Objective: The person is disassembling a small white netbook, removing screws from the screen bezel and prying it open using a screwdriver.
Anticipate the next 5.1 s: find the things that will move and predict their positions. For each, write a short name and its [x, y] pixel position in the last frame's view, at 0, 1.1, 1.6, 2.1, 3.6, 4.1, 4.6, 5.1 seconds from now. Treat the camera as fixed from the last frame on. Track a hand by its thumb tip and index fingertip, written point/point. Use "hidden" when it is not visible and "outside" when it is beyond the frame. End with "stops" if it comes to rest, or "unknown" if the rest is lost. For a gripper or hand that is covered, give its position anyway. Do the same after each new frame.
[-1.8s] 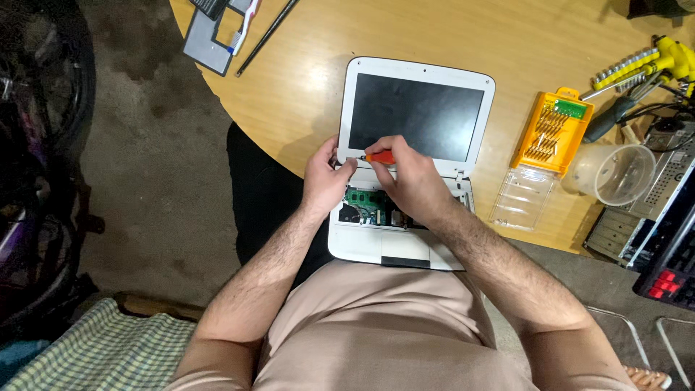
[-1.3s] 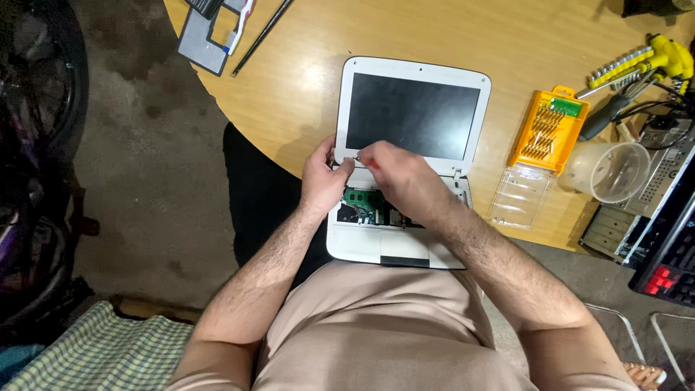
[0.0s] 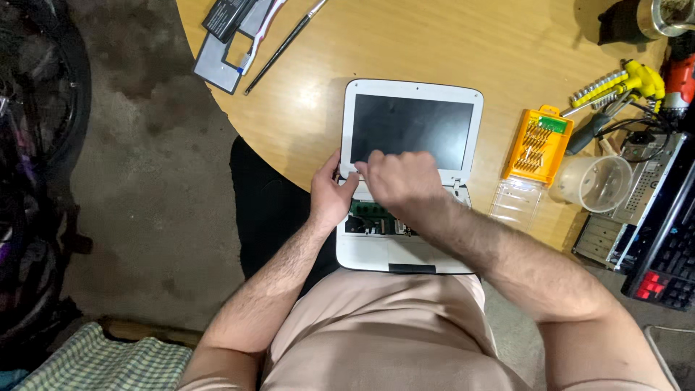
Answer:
small white netbook: [408, 180] [408, 180] [408, 181] [408, 181] [405, 179] [392, 176] stops
orange-handled screwdriver: hidden hidden hidden [275, 221] hidden [399, 198] [556, 241] [540, 236]
right hand: [367, 166]/[381, 168] [369, 169]/[376, 161] [373, 173]/[375, 171] [359, 173]/[373, 180] [367, 176]/[369, 181] [407, 201]/[409, 194] [551, 236]/[549, 232] [533, 230]/[541, 230]

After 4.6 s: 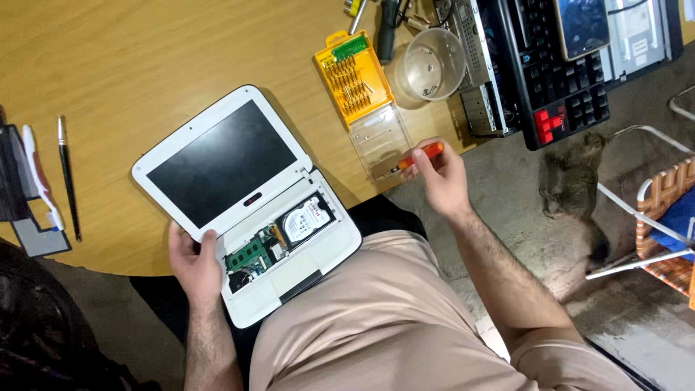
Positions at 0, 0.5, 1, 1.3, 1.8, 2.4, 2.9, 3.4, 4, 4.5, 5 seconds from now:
orange-handled screwdriver: [418, 156] [415, 155] [416, 154] [422, 150] [389, 136] [139, 126] [160, 103] [289, 60] [279, 61] [281, 62] [277, 56]
left hand: [216, 230]/[182, 211] [216, 233]/[187, 211] [216, 232]/[185, 208] [215, 230]/[184, 207] [213, 228]/[173, 206] [161, 175]/[127, 154] [170, 166]/[145, 144] [244, 103]/[249, 76] [253, 101]/[251, 88] [254, 102]/[249, 93] [254, 96]/[255, 84]
right hand: [410, 156]/[408, 153] [404, 155]/[412, 149] [404, 155]/[411, 147] [410, 151]/[417, 144] [386, 129]/[388, 129] [124, 128]/[131, 110] [146, 104]/[152, 83] [279, 51]/[292, 40] [270, 52]/[284, 40] [273, 52]/[286, 41] [266, 54]/[276, 34]

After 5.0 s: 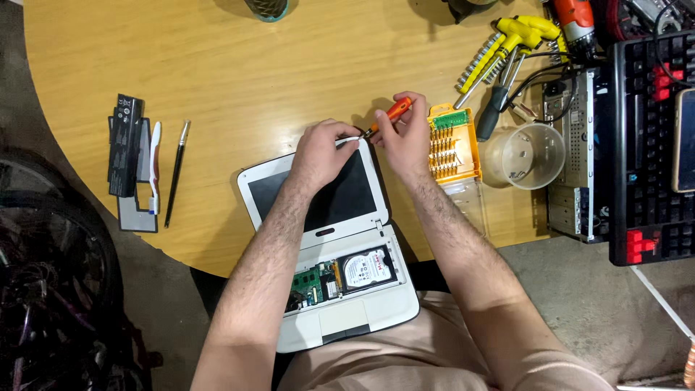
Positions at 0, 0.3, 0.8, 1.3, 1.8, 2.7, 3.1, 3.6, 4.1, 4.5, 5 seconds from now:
orange-handled screwdriver: [389, 116] [387, 122] [395, 127] [400, 127] [400, 128] [387, 132] [372, 134] hidden hidden hidden hidden
left hand: [355, 143]/[359, 133] [360, 144]/[361, 133] [359, 145]/[361, 132] [361, 142]/[364, 131] [361, 142]/[365, 132] [361, 144]/[364, 133] [364, 144]/[367, 134] [366, 143]/[370, 137] [365, 141]/[369, 139] [366, 142]/[366, 144] [372, 133]/[371, 135]
right hand: [379, 113]/[394, 97] [379, 119]/[393, 100] [387, 127]/[402, 108] [392, 126]/[409, 107] [393, 128]/[409, 108] [382, 134]/[390, 113] [367, 142]/[371, 131] [383, 139]/[381, 143] [381, 139]/[382, 136] [377, 143]/[378, 138] [376, 128]/[374, 121]

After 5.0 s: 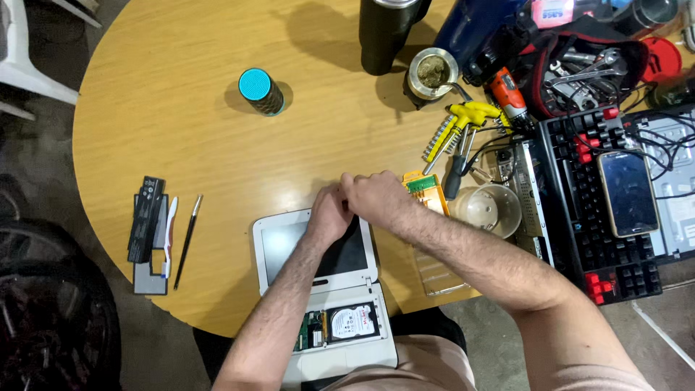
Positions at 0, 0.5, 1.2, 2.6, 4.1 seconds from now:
left hand: [354, 198]/[354, 200] [366, 208]/[360, 201] [365, 202]/[362, 204] [367, 208]/[364, 207] [358, 206]/[362, 196]
right hand: [355, 195]/[354, 189] [364, 202]/[366, 203] [359, 198]/[357, 198] stops

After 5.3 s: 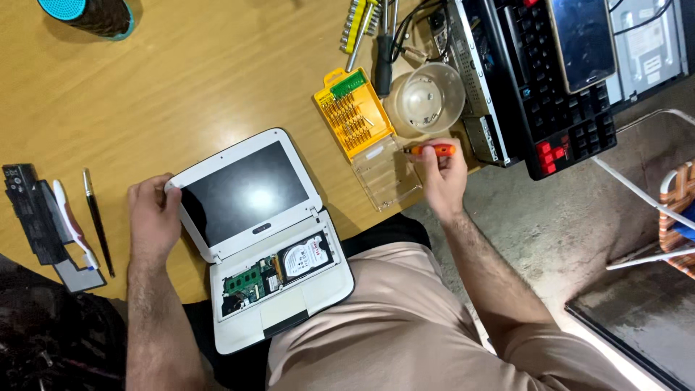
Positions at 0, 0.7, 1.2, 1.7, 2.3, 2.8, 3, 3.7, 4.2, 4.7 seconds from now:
small white netbook: [264, 238] [262, 240] [272, 243] [272, 239] [284, 234] stops
orange-handled screwdriver: [430, 150] [423, 174] [417, 192] [418, 185] [202, 149] [182, 149] stops
left hand: [172, 187]/[170, 177] [161, 205]/[185, 199] [169, 224]/[183, 224] [176, 207]/[169, 192] [188, 194]/[184, 182] [184, 197]/[185, 177] [182, 197]/[186, 178] [177, 191]/[182, 180] [178, 193]/[181, 180] [187, 186]/[184, 179]
right hand: [427, 147]/[429, 144] [418, 168]/[420, 167] [410, 187]/[415, 184] [416, 180]/[416, 177] [191, 156]/[193, 130] [171, 154]/[174, 136] [171, 155]/[174, 137] stops

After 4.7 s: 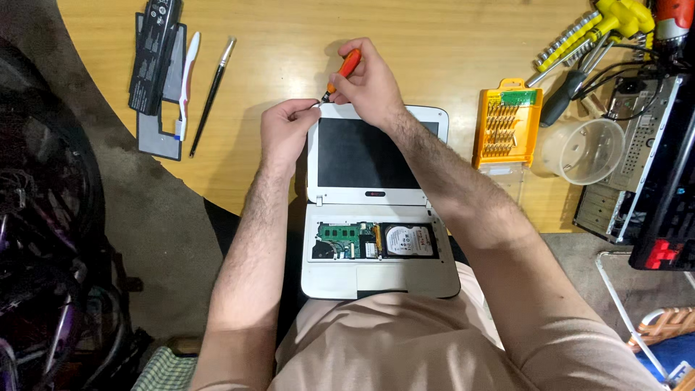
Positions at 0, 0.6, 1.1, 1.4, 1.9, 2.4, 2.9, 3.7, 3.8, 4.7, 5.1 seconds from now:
orange-handled screwdriver: [342, 73] [350, 73] [341, 83] [336, 88] [335, 87] [327, 93] [320, 100] hidden hidden hidden hidden
right hand: [332, 75]/[341, 57] [338, 75]/[349, 51] [337, 92]/[336, 67] [332, 98]/[328, 78] [331, 97]/[327, 78] [322, 94]/[329, 81] [327, 97]/[331, 85] [311, 102]/[329, 88] [322, 88]/[332, 90] [316, 92]/[326, 92] [324, 98]/[332, 95]

